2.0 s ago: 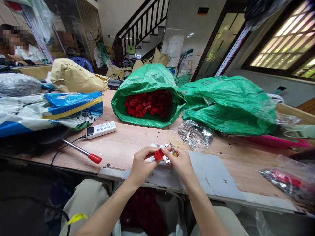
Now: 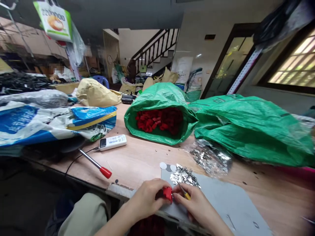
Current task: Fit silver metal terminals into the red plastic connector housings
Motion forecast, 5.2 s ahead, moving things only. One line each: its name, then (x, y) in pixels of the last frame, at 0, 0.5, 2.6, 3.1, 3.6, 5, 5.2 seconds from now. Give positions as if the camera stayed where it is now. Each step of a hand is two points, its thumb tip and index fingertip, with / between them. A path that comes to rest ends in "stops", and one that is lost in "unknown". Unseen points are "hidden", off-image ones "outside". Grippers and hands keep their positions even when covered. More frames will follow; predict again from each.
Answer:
small yellow-handled screwdriver: (186, 193) (186, 194) hidden hidden (185, 193) (188, 205) (188, 205)

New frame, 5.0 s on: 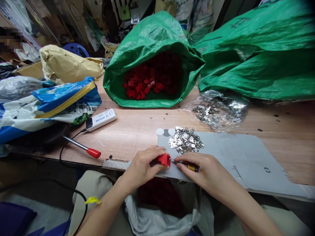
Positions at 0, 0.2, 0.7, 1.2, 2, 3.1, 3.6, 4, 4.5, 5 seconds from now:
red plastic connector housing: (164, 160) (164, 160) (164, 160) (165, 160) (165, 160) (142, 146) (140, 173) hidden hidden hidden
red plastic connector housing: hidden hidden hidden hidden hidden hidden hidden hidden (143, 133) (159, 147)
left hand: (168, 166)/(170, 157) (168, 167)/(170, 157) (166, 166)/(170, 158) (166, 166)/(171, 159) (168, 166)/(172, 160) (136, 138)/(142, 151) (145, 183)/(146, 176) unknown
right hand: (181, 163)/(174, 162) (181, 162)/(174, 163) (179, 163)/(178, 168) (179, 163)/(176, 166) (178, 163)/(178, 169) (153, 158)/(144, 148) (154, 116)/(157, 111) (134, 95)/(136, 94) (140, 136)/(147, 143) (209, 112)/(203, 112)

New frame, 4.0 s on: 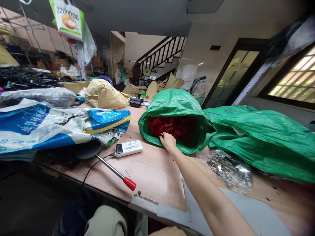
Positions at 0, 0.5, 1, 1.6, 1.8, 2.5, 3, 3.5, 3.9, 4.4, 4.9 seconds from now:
red plastic connector housing: hidden (179, 177) (190, 196) (187, 191) (188, 192) (192, 199) (193, 196) (193, 197) (198, 216) (192, 214) (186, 204)
small yellow-handled screwdriver: hidden hidden hidden (238, 181) (216, 196) (207, 198) (213, 198) (213, 196) (211, 211) (207, 199) (211, 205)
right hand: (159, 135)/(161, 134) (178, 179)/(182, 188) (223, 171)/(217, 169) (221, 174)/(215, 173) (204, 189)/(197, 182) (196, 194)/(189, 181) (201, 191)/(198, 199) (204, 191)/(202, 203) (207, 216)/(195, 216) (202, 193)/(199, 197) (203, 200)/(200, 204)

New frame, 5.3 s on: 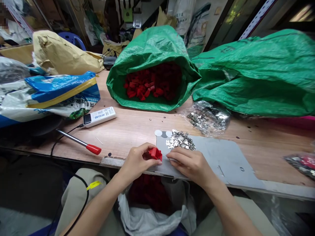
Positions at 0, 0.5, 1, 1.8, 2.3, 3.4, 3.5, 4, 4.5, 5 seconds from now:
left hand: (162, 162)/(158, 153) (160, 162)/(158, 150) (162, 164)/(160, 153) (163, 165)/(161, 157) stops
right hand: (173, 157)/(168, 158) (170, 161)/(163, 161) (170, 157)/(164, 153) (175, 162)/(169, 162) (174, 161)/(168, 162) (172, 162)/(164, 160) (172, 162)/(164, 160) (173, 162)/(163, 158) (172, 162)/(163, 160) (171, 161)/(166, 161)

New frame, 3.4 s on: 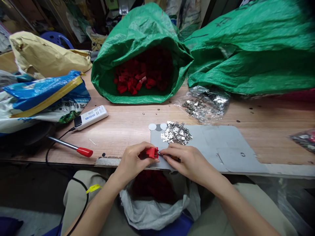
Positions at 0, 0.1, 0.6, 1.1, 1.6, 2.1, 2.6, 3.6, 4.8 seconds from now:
red plastic connector housing: (152, 153) (152, 153) (152, 153) (153, 153) (153, 153) (153, 153) (153, 152) (139, 140) hidden
left hand: (157, 160)/(156, 151) (157, 160)/(156, 152) (157, 159)/(156, 151) (157, 159)/(156, 152) (157, 159)/(155, 151) (157, 159)/(155, 151) (158, 159)/(155, 152) (134, 129)/(139, 144) (169, 185)/(172, 171)
right hand: (167, 155)/(158, 154) (167, 156)/(158, 154) (168, 155)/(157, 153) (167, 155)/(158, 154) (166, 154)/(160, 155) (166, 154)/(161, 157) (165, 155)/(161, 158) (150, 149)/(135, 139) (155, 84)/(159, 82)

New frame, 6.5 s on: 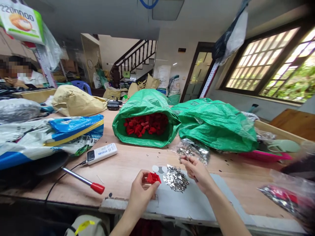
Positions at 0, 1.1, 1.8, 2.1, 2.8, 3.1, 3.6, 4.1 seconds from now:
red plastic connector housing: (153, 178) (153, 177) (154, 181) (155, 181) (155, 190) (157, 196) (156, 195) (155, 189)
small yellow-handled screwdriver: (189, 161) (168, 177) (170, 179) (168, 178) (168, 186) (169, 194) (171, 183) (172, 182)
left hand: (158, 179)/(152, 176) (156, 179)/(153, 173) (157, 182)/(156, 176) (158, 186)/(156, 176) (157, 195)/(156, 185) (161, 205)/(157, 192) (158, 200)/(160, 191) (159, 194)/(156, 188)
right hand: (180, 158)/(178, 156) (160, 173)/(157, 172) (159, 176)/(161, 180) (162, 178)/(161, 181) (162, 185)/(163, 198) (160, 197)/(158, 203) (168, 180)/(166, 184) (161, 179)/(165, 186)

